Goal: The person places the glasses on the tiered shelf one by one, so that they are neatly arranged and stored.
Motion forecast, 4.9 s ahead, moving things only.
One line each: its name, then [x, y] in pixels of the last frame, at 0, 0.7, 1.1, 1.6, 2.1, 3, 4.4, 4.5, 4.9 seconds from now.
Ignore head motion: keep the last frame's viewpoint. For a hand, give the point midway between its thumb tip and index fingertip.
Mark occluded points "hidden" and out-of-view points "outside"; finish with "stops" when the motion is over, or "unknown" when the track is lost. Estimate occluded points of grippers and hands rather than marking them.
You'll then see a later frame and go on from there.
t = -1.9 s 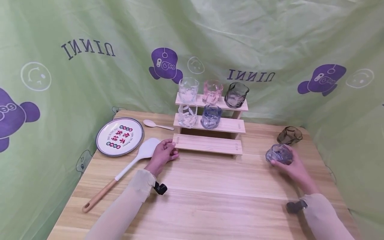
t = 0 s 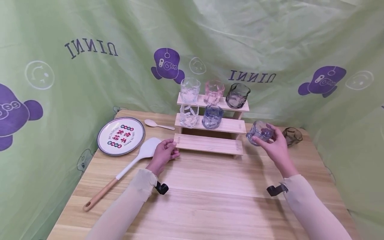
light blue glass: [260, 133] [243, 120] [237, 119] stops
brown glass: [292, 137] [292, 137] [292, 137] [292, 137] [292, 137] [289, 138] [267, 147] [266, 146] [246, 147]
right hand: [263, 131] [245, 118] [238, 118] [237, 117] [247, 119] [294, 134] [267, 143] [265, 141] [244, 143]

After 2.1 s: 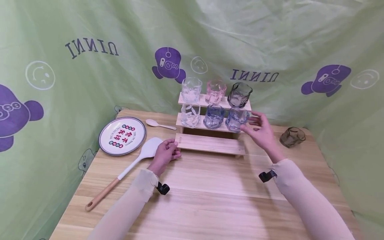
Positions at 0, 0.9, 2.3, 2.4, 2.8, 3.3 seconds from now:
brown glass: [292, 137] [292, 138] [270, 147] [268, 146] [248, 147] [224, 144]
right hand: [249, 119] [297, 134] [270, 143] [268, 141] [246, 144] [221, 142]

